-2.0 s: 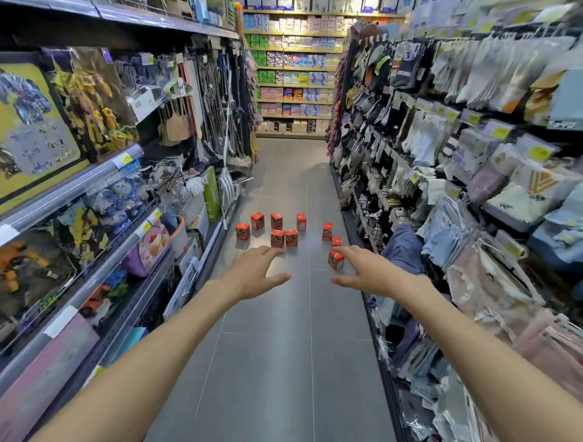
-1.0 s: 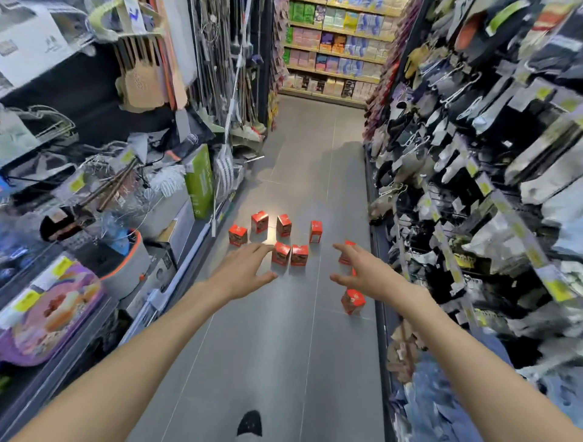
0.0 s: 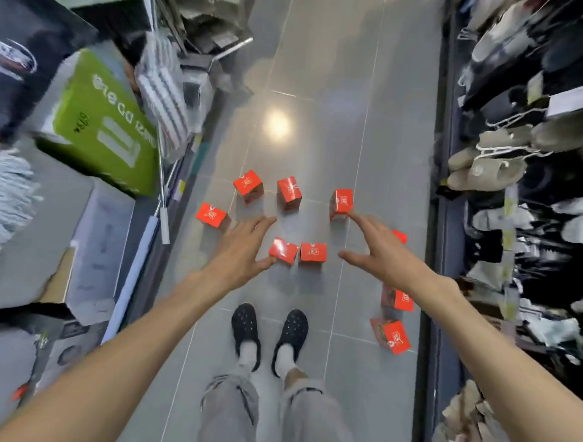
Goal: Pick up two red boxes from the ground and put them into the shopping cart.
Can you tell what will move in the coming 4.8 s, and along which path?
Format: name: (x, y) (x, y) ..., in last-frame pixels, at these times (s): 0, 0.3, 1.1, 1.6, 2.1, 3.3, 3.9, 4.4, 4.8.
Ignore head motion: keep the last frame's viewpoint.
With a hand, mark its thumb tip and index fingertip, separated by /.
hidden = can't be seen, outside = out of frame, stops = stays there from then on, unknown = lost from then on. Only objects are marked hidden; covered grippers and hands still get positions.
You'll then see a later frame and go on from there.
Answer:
red box: (283, 252) (283, 252) (278, 250) (264, 245) (224, 141) hidden hidden hidden hidden
red box: (312, 253) (312, 253) (312, 255) (314, 249) (305, 130) hidden hidden hidden hidden
left hand: (273, 258)/(271, 217) (281, 252)/(287, 220) (271, 255)/(279, 235) (260, 254)/(263, 231) (220, 159)/(213, 105) unknown
right hand: (339, 251)/(348, 212) (318, 243)/(326, 217) (312, 259)/(314, 234) (311, 254)/(310, 233) (299, 136)/(300, 83) unknown

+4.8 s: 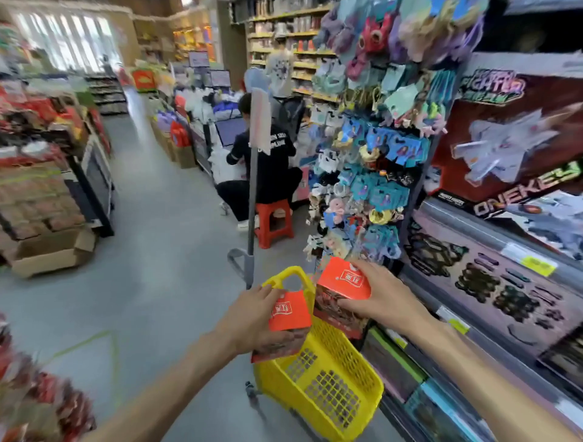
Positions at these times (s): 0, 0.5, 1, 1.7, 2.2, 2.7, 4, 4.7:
red box: (283, 325) (328, 299) (321, 330) (316, 343) (315, 341) (315, 338) hidden hidden
red box: (342, 295) (381, 305) (353, 342) (334, 360) (326, 351) (326, 348) hidden hidden
left hand: (295, 336)/(284, 290) (333, 309)/(330, 285) (312, 341)/(321, 321) (303, 349)/(320, 333) (303, 344)/(318, 331) (306, 344)/(320, 326) unknown
right hand: (339, 302)/(348, 259) (373, 313)/(396, 287) (343, 350)/(363, 333) (327, 371)/(342, 355) (321, 361)/(336, 345) (321, 362)/(338, 345) unknown

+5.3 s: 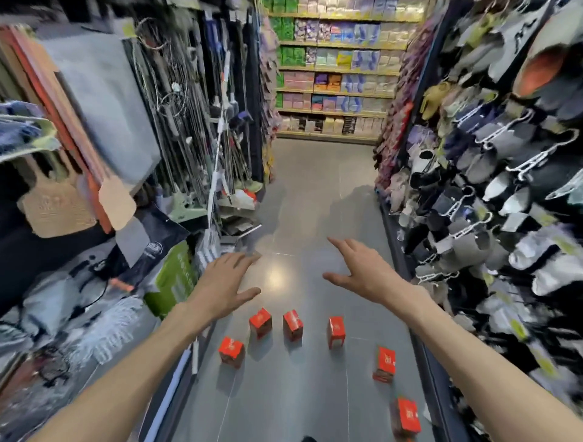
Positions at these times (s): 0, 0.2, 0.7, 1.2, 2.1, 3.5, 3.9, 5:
red box: (231, 352) (231, 352) (231, 352) (231, 352) (231, 339) (123, 335) outside hidden
red box: (261, 323) (261, 323) (261, 323) (261, 323) (259, 325) (123, 291) outside hidden
left hand: (261, 290)/(256, 256) (253, 254)/(244, 236) (228, 263)/(218, 257) (229, 311)/(216, 311) (240, 331)/(221, 335) (152, 297)/(89, 337) outside unknown
right hand: (325, 272)/(331, 234) (303, 236)/(305, 209) (262, 240)/(259, 226) (248, 291)/(240, 280) (259, 321)/(247, 308) (153, 266)/(96, 266) outside unknown

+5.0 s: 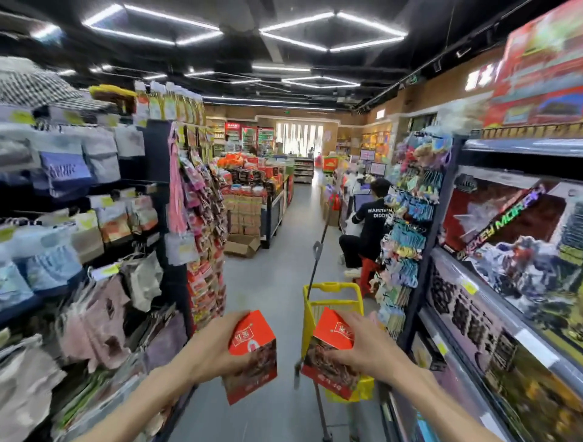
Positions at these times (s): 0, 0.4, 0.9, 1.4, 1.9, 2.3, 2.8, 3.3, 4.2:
red box: (251, 355) (269, 272) (317, 245) (347, 246) (344, 263) (343, 309) (335, 321) (336, 333) (334, 330)
red box: (332, 352) (313, 270) (348, 246) (372, 252) (359, 285) (355, 322) (350, 335) (348, 343) (354, 355)
left hand: (260, 352)/(253, 309) (273, 268)/(273, 248) (319, 246)/(325, 235) (346, 253)/(359, 248) (344, 271)/(361, 276) (334, 315)/(350, 314) (324, 325)/(341, 324) (326, 332)/(342, 334) (323, 336)/(340, 333)
right hand: (324, 351)/(333, 304) (306, 264)/(315, 244) (341, 241)/(355, 230) (366, 250)/(387, 245) (353, 283)/(379, 291) (346, 320)/(369, 327) (342, 333)/(362, 343) (338, 347)/(360, 348) (344, 363)/(363, 357)

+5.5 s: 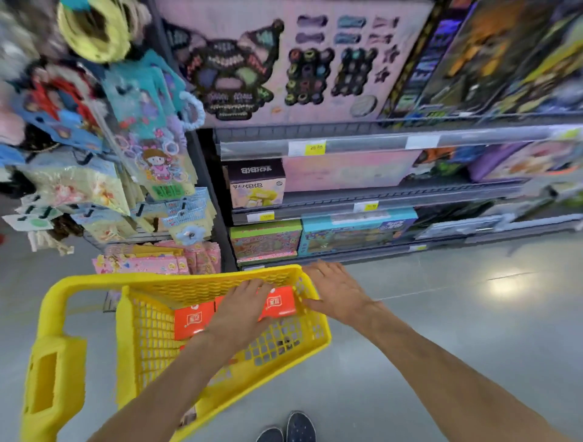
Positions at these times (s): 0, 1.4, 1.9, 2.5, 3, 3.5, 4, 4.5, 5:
left hand: (274, 312)/(275, 279) outside outside outside outside outside outside outside outside

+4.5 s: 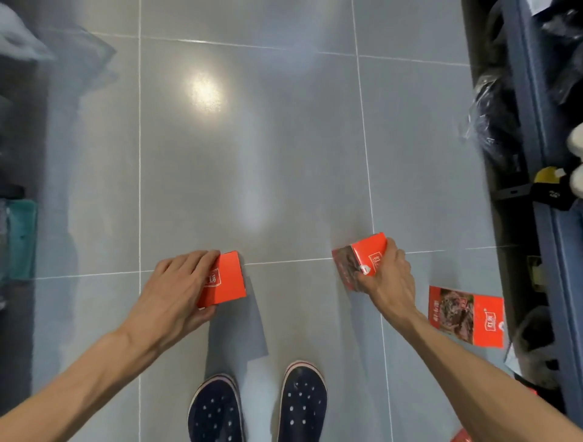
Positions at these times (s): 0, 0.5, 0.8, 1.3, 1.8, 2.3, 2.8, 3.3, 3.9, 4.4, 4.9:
red box: (361, 261) (465, 53) hidden hidden hidden hidden hidden hidden hidden hidden hidden

